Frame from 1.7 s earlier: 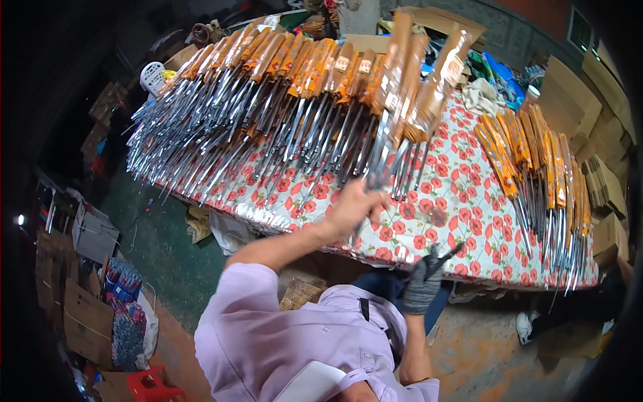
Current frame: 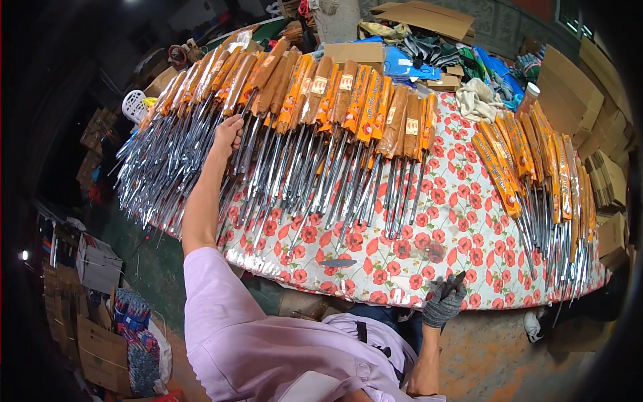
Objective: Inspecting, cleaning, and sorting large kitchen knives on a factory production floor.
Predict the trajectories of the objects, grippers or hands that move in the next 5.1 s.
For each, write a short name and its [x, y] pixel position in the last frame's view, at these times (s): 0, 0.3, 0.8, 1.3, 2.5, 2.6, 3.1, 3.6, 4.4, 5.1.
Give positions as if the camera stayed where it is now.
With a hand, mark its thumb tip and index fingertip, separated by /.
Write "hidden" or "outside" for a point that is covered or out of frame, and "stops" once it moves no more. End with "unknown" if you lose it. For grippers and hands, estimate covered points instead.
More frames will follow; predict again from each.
dark metal pliers: [452, 284] [454, 283] [453, 281] [452, 277] [438, 279] [436, 278] [433, 284] [506, 289] [485, 328] [467, 348]
metal shaft with orange-brown sleeve: hidden hidden hidden hidden hidden hidden [504, 200] [504, 200] [484, 242] [471, 263]
metal shaft with orange-brown sleeve: hidden hidden hidden hidden hidden hidden hidden hidden [487, 210] [473, 226]
bunch of orange-sleeved metal shafts: hidden hidden hidden hidden hidden hidden [528, 195] [527, 189] [514, 216] [506, 233]
left hand: [240, 122]/[240, 119] [237, 124]/[230, 115] [254, 148]/[247, 134] [291, 183]/[283, 179] [300, 136]/[290, 127] [307, 131]/[298, 119] [479, 216]/[493, 200] [518, 238]/[532, 227] [494, 285]/[507, 272] [463, 286]/[480, 279]
right hand: [442, 285]/[456, 280] [442, 284]/[455, 279] [442, 284]/[451, 276] [441, 284]/[450, 276] [433, 286]/[439, 283] [431, 286]/[436, 284] [429, 295]/[436, 289] [500, 285]/[505, 285] [482, 321]/[485, 319] [464, 341]/[468, 337]

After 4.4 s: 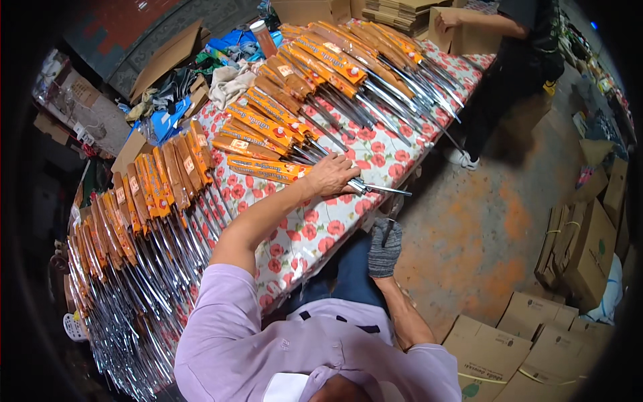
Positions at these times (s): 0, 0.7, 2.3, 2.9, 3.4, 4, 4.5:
dark metal pliers: [389, 228] [392, 257] [394, 272] [392, 272] [392, 272] [387, 280] [380, 268]
metal shaft with orange-brown sleeve: [306, 178] [306, 207] [313, 242] [313, 244] [314, 245] [297, 257] [279, 264]
metal shaft with orange-brown sleeve: [281, 157] [273, 184] stops
bunch of orange-sleeved metal shafts: [299, 137] [309, 154] stops
left hand: [355, 193]/[355, 173] [319, 228]/[321, 210] [357, 257]/[358, 251] [357, 259]/[358, 252] [358, 260]/[359, 253] [340, 282]/[341, 275] [311, 210]/[309, 200]
right hand: [377, 228]/[379, 222] [381, 256]/[383, 249] [380, 271]/[398, 257] [380, 269]/[395, 257] [383, 269]/[389, 264] [387, 278]/[397, 270] [370, 268]/[381, 256]

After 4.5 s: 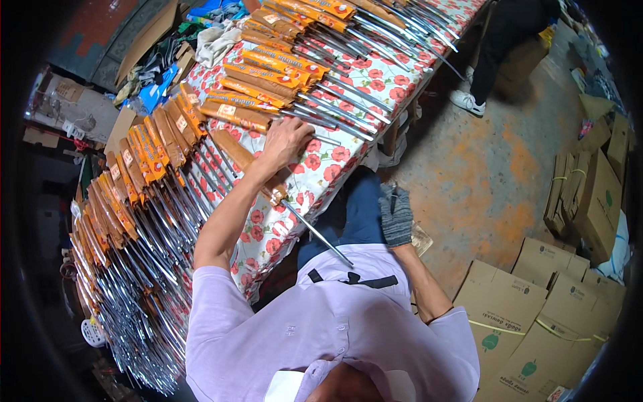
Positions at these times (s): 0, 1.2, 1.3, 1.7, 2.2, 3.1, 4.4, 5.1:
dark metal pliers: [393, 199] [401, 193] [401, 193] [403, 193] [398, 201] [335, 232] [299, 184] [300, 187]
metal shaft with orange-brown sleeve: [277, 196] [277, 196] [277, 196] [277, 196] [277, 196] [278, 201] [93, 279] hidden
metal shaft with orange-brown sleeve: [269, 125] [323, 155] [323, 154] [322, 155] [320, 161] [295, 191] [95, 270] hidden
left hand: [313, 141]/[310, 132] [375, 175]/[373, 166] [375, 175]/[373, 166] [375, 176]/[374, 167] [370, 183]/[369, 174] [329, 225]/[328, 217] [102, 285]/[100, 286] [108, 267]/[100, 269]
right hand: [382, 200]/[392, 187] [386, 190]/[402, 179] [386, 190]/[402, 178] [388, 188]/[401, 179] [390, 196]/[398, 188] [332, 260]/[329, 247] [299, 190]/[300, 181] [300, 193]/[301, 185]

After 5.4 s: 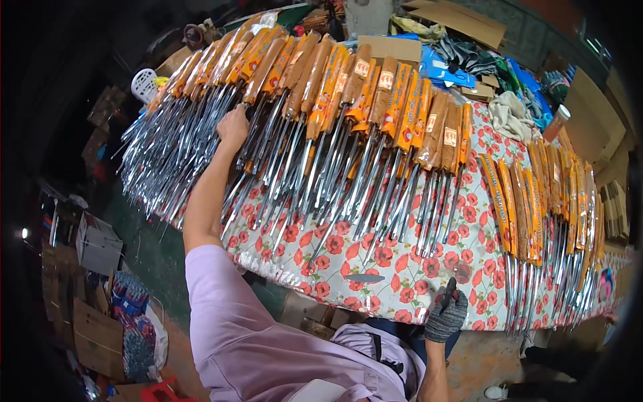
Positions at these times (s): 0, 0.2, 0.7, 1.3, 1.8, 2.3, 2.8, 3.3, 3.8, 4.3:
dark metal pliers: [448, 292] [448, 292] [446, 293] [434, 284] [456, 324] [472, 356] [481, 369] [487, 361] [491, 363] [459, 375]
metal shaft with orange-brown sleeve: [505, 249] [505, 249] [505, 249] [505, 249] [498, 246] [483, 297] [473, 296] [445, 296] [440, 297] [450, 301]
left hand: [240, 109]/[239, 105] [238, 88]/[239, 86] [246, 93]/[244, 89] [464, 226]/[480, 224] [488, 271]/[501, 277] [468, 324]/[479, 334] [465, 332]/[480, 337] [452, 332]/[466, 329] [452, 339]/[463, 333] [458, 325]/[471, 324]
right hand: [445, 298]/[451, 294] [445, 298]/[449, 295] [442, 298]/[448, 294] [430, 294]/[438, 288] [460, 339]/[467, 335] [466, 347]/[468, 341] [467, 363]/[464, 364] [469, 359]/[465, 361] [477, 361]/[472, 362] [453, 370]/[461, 367]

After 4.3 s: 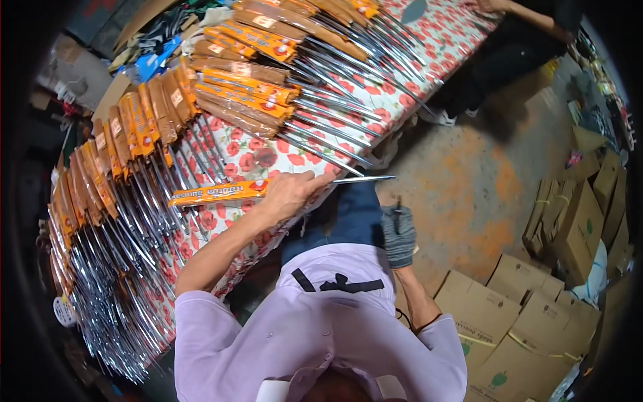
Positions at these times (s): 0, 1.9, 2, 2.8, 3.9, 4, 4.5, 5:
dark metal pliers: [398, 213] [385, 207] [384, 207] [387, 204] [390, 201] [390, 201] [392, 200] [393, 197]
metal shaft with orange-brown sleeve: [276, 188] [289, 188] [288, 188] [295, 184] [296, 181] [296, 182] stops
left hand: [319, 190]/[329, 176] [328, 192]/[332, 182] [328, 192]/[332, 181] [331, 187]/[331, 179] [332, 186]/[337, 178] [333, 187]/[338, 179] stops
right hand: [384, 218]/[390, 206] [368, 212]/[381, 191] [368, 212]/[381, 191] [371, 205]/[385, 186] [376, 201]/[388, 182] [377, 201]/[389, 181] [376, 201]/[390, 177] [380, 195]/[387, 178]

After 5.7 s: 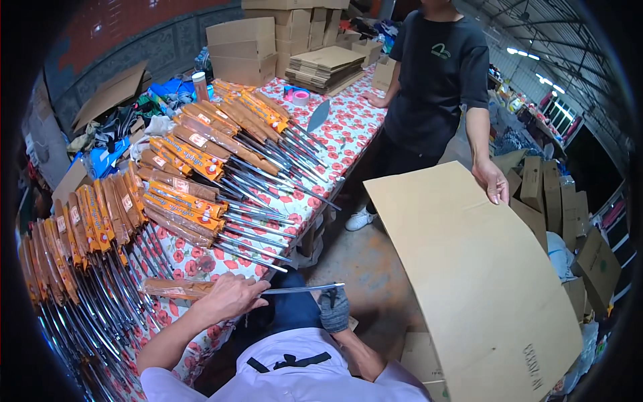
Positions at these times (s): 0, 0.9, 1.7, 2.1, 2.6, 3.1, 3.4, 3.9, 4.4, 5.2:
dark metal pliers: [333, 297] [309, 272] [231, 278] [222, 281] [234, 272] [411, 157] [512, 86] [347, 212] [339, 259] [323, 293]
metal shaft with orange-brown sleeve: [231, 291] [112, 254] hidden hidden hidden hidden hidden hidden hidden hidden
metal shaft with orange-brown sleeve: [206, 244] [206, 244] [206, 244] [206, 244] [206, 244] [216, 242] [213, 246] [226, 271] [227, 258] [235, 274]
metal shaft with orange-brown sleeve: hidden hidden hidden hidden hidden [219, 230] [218, 235] [233, 261] [230, 252] [239, 250]
large flat cardboard sheet: [477, 281] [477, 281] [477, 281] [477, 281] [477, 281] [471, 114] [443, 64] [383, 106] [383, 106] hidden
left hand: [262, 298]/[264, 286] [140, 276]/[140, 273] [51, 307]/[51, 308] [46, 286]/[44, 282] [199, 254]/[206, 242] [243, 249]/[249, 240] [241, 252]/[250, 245] [262, 276]/[279, 263] [254, 267]/[267, 249] [265, 279]/[273, 269]
right hand: [321, 294]/[322, 290] [300, 277]/[299, 267] [229, 281]/[222, 272] [224, 296]/[219, 283] [228, 283]/[226, 269] [501, 165]/[511, 148] [488, 110]/[493, 85] [356, 216]/[354, 203] [332, 260]/[334, 243] [310, 299]/[321, 281]

